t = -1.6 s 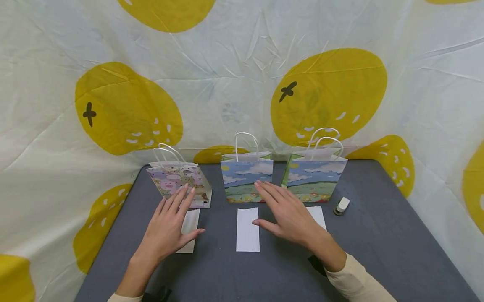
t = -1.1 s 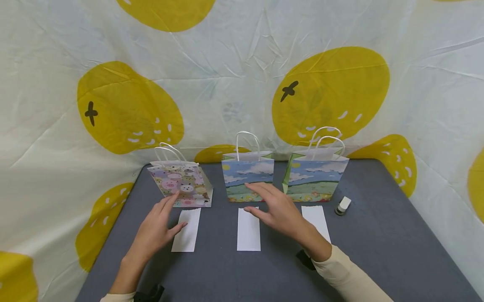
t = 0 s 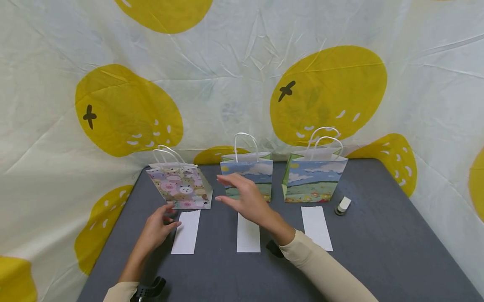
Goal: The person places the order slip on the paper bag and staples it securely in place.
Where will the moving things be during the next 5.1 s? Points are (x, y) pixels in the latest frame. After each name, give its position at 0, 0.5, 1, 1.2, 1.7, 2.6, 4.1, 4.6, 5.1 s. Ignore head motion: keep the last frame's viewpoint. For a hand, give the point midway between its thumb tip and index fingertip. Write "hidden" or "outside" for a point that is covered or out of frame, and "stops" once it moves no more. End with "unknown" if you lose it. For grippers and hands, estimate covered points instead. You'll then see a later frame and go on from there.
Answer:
white paper order slip: (186, 232) (186, 232) (186, 232) (186, 232) (188, 231) (178, 205) (182, 184) stops
left hand: (180, 215) (184, 217) (186, 218) (186, 219) (186, 219) (172, 195) (161, 176) (172, 175) (174, 174)
right hand: (221, 190) (212, 185) (206, 180) (203, 178) (200, 176) (192, 174) stops

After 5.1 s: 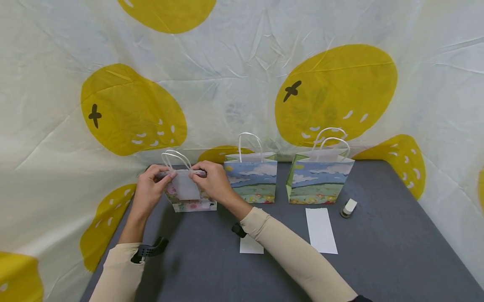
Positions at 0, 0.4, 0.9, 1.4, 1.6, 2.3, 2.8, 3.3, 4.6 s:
right hand: (193, 174) (194, 175) (193, 175) (194, 175) (194, 175) (193, 175) (193, 175) (196, 174) (246, 185)

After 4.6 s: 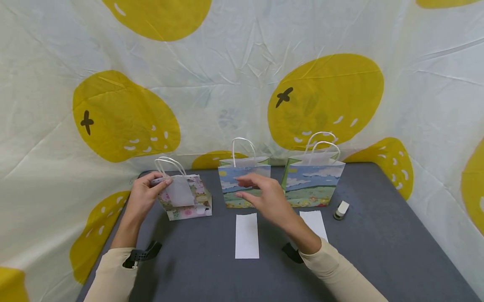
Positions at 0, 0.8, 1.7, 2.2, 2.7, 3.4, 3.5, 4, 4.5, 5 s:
right hand: (241, 189) (273, 195) (305, 202) (325, 203) (339, 205) (348, 209) stops

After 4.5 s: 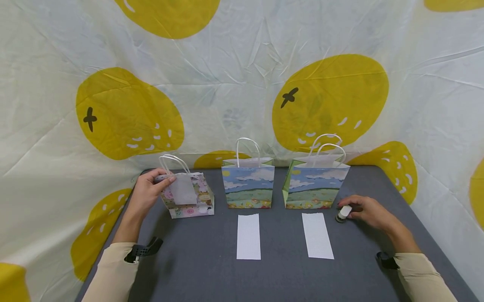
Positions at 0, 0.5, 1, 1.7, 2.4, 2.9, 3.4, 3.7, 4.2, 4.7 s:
small white stapler: (343, 214) (343, 214) (343, 214) (341, 215) (339, 215) (332, 212) (325, 211) (321, 210) (313, 207) (307, 204)
right hand: (350, 212) (351, 212) (350, 213) (349, 214) (345, 216) (339, 214) (333, 213) (329, 212) (322, 208) (315, 205)

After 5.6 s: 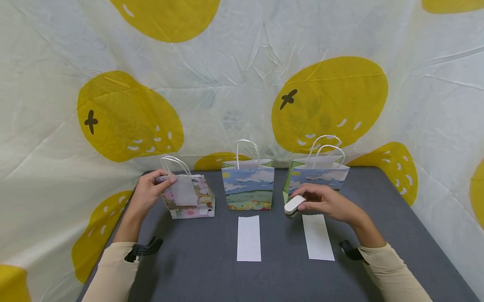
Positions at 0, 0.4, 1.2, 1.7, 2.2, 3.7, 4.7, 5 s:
small white stapler: (294, 206) (288, 205) (273, 202) (266, 201) (256, 197) (227, 172) (207, 156) (201, 154)
right hand: (301, 204) (294, 201) (280, 202) (272, 198) (263, 193) (232, 167) (211, 149) (203, 148)

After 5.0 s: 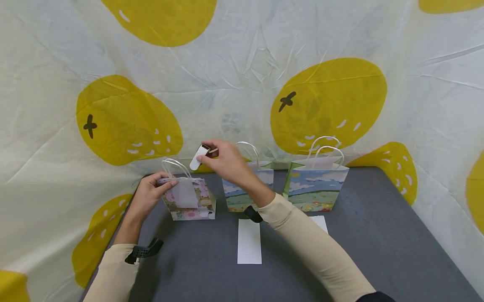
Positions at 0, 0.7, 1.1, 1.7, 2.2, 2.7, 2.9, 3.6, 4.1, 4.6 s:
small white stapler: (200, 157) (190, 157) (181, 166) (178, 172) (179, 173) (178, 174) (180, 175) (179, 182) stops
right hand: (202, 151) (192, 152) (184, 160) (179, 168) (179, 167) (179, 168) (181, 169) (182, 184) stops

